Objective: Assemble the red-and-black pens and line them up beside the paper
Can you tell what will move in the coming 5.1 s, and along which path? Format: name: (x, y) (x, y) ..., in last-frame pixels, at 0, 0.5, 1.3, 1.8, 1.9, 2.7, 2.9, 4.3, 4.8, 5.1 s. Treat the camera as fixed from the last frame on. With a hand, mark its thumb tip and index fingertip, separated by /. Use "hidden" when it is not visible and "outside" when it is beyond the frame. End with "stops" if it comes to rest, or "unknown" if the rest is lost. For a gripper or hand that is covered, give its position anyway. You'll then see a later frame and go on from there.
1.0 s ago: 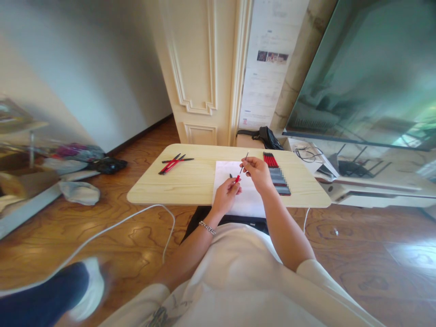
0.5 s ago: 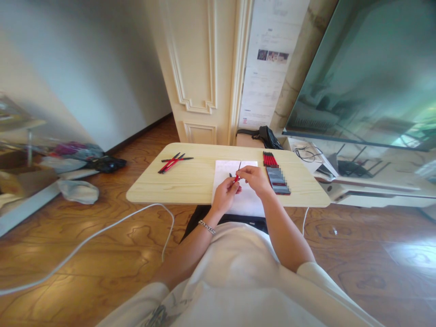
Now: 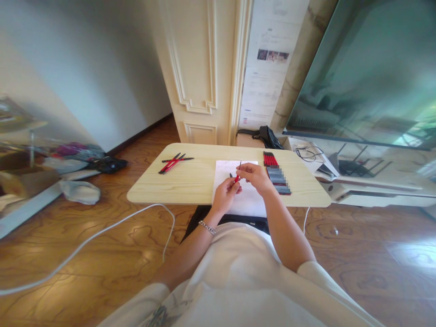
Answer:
black pen grip section: (231, 175) (231, 175) (231, 175) (231, 175) (231, 175) (231, 175) (231, 175) hidden (244, 163) (247, 154)
right hand: (238, 171)/(237, 172) (237, 170)/(236, 173) (234, 177)/(237, 171) (239, 177)/(237, 176) (240, 173)/(237, 173) (247, 154)/(248, 153) (247, 155)/(247, 153) (227, 178)/(232, 177) (246, 159)/(245, 156) (250, 150)/(251, 147)

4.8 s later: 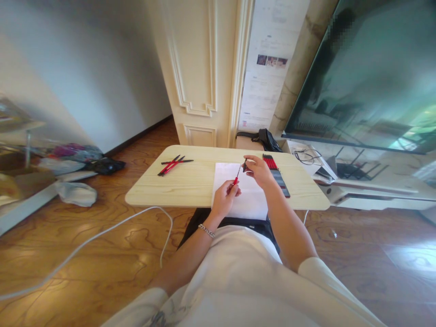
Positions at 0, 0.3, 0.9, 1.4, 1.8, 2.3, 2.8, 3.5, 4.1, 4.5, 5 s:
red-and-black pen: (234, 183) (235, 183) (236, 183) (236, 184) (237, 183) (241, 187) (240, 187) (241, 190) stops
black pen grip section: (245, 166) (247, 157) (246, 160) (247, 161) (242, 168) (244, 172) (245, 174) (244, 178) (244, 181) (245, 178) (246, 182)
left hand: (239, 186)/(239, 183) (239, 187)/(239, 184) (239, 187)/(240, 184) (239, 187)/(240, 184) (239, 186)/(240, 183) (243, 187)/(248, 189) (247, 191)/(242, 192) (246, 191)/(246, 192) (246, 192)/(244, 194) stops
right hand: (246, 163)/(245, 159) (251, 153)/(252, 150) (248, 154)/(248, 150) (249, 155)/(249, 150) (243, 164)/(243, 159) (245, 170)/(241, 165) (241, 175)/(245, 180) (247, 173)/(243, 174) (244, 176)/(243, 177) (242, 176)/(245, 179) (245, 174)/(245, 179)

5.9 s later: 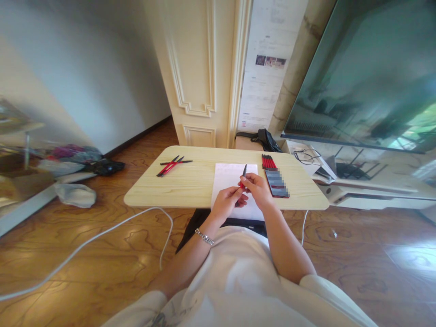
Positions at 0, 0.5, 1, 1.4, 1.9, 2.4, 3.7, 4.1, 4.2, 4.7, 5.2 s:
red-and-black pen: (243, 184) (251, 178) (257, 176) (257, 180) (262, 184) (264, 183) (238, 170) (237, 170) (237, 170) (236, 170) (256, 170)
black pen grip section: (245, 171) (252, 167) (247, 183) (249, 188) (252, 192) (255, 191) (229, 173) (228, 174) (228, 173) (229, 174) (248, 178)
left hand: (244, 189)/(247, 193) (239, 185)/(243, 189) (231, 180)/(234, 182) (233, 182)/(235, 185) (234, 184)/(235, 187) (236, 187)/(237, 186) (233, 192)/(235, 190) stops
right hand: (243, 179)/(241, 181) (253, 172)/(251, 167) (260, 168)/(254, 173) (261, 170)/(260, 170) (277, 167)/(268, 177) (275, 165)/(267, 174) (231, 172)/(231, 174) (231, 173)/(230, 176) (231, 173)/(230, 176) (231, 174)/(231, 177) (255, 161)/(252, 162)

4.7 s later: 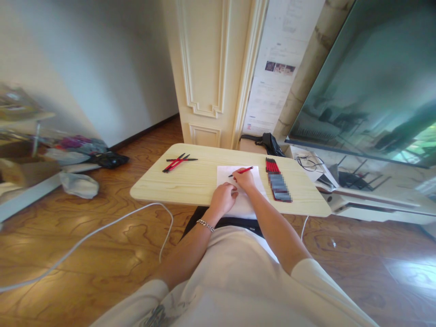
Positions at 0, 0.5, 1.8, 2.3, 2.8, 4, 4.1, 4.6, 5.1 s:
red-and-black pen: (241, 171) (261, 172) (243, 180) (284, 164) hidden (279, 166) stops
black pen grip section: (233, 174) (253, 180) (236, 171) hidden hidden hidden hidden hidden hidden
red-and-black pen: (177, 163) (177, 163) (177, 163) (177, 163) (177, 163) (180, 161) (179, 161) (187, 160) (237, 184)
left hand: (237, 193)/(237, 191) (236, 192)/(237, 190) (244, 177)/(245, 180) (249, 184)/(248, 183) (248, 188)/(247, 186) (182, 162)/(181, 165) (181, 163)/(178, 166) (191, 162)/(187, 164) (239, 188)/(236, 187)
right hand: (235, 174)/(235, 177) (260, 163)/(258, 164) (251, 193)/(249, 189) (284, 166)/(283, 166) unknown

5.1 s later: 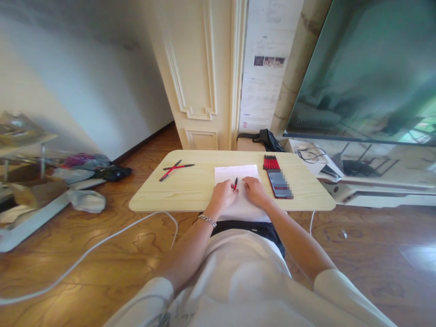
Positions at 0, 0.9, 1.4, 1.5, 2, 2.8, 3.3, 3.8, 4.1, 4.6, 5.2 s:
red-and-black pen: (235, 186) (235, 194) (241, 192) (242, 191) (237, 189) (239, 195) (239, 196) (239, 196) (239, 196) (238, 196) (237, 199)
black pen grip section: (236, 182) (235, 183) (235, 182) (236, 180) (236, 174) (242, 178) (242, 181) (242, 179) (242, 179) (243, 179) (250, 168)
left hand: (237, 190)/(234, 189) (235, 189)/(235, 193) (234, 190)/(234, 194) (234, 190)/(234, 194) (241, 184)/(242, 190) (243, 187)/(246, 194) (243, 187)/(246, 193) (244, 188)/(246, 194) (244, 189)/(246, 194) (245, 189)/(246, 192) (244, 192)/(245, 189)
right hand: (246, 185)/(242, 181) (248, 181)/(244, 181) (234, 183)/(240, 184) (236, 181)/(241, 185) (239, 174)/(235, 175) (242, 174)/(241, 177) (242, 175)/(240, 178) (244, 175)/(240, 177) (244, 175)/(241, 177) (243, 176)/(242, 177) (251, 166)/(249, 166)

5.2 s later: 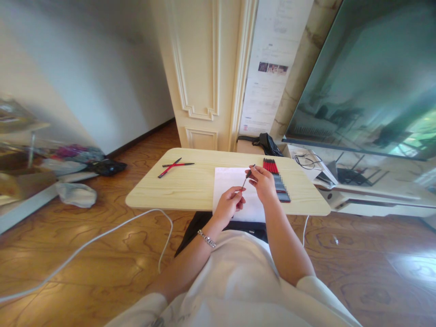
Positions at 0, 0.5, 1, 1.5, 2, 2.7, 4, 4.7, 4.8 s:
black pen grip section: (251, 170) (238, 181) (235, 184) stops
left hand: (245, 193)/(245, 190) (240, 190)/(241, 188) (240, 190)/(241, 188) (240, 190)/(240, 188) (239, 189)/(240, 191) (245, 189)/(248, 196) (247, 192)/(242, 204) stops
right hand: (253, 168)/(250, 168) (236, 185)/(237, 184) (241, 176)/(238, 182) (240, 177)/(241, 183) (239, 180)/(240, 184) (243, 185)/(241, 188) (246, 188)/(246, 187) (248, 182)/(249, 182) (246, 180)/(248, 179)

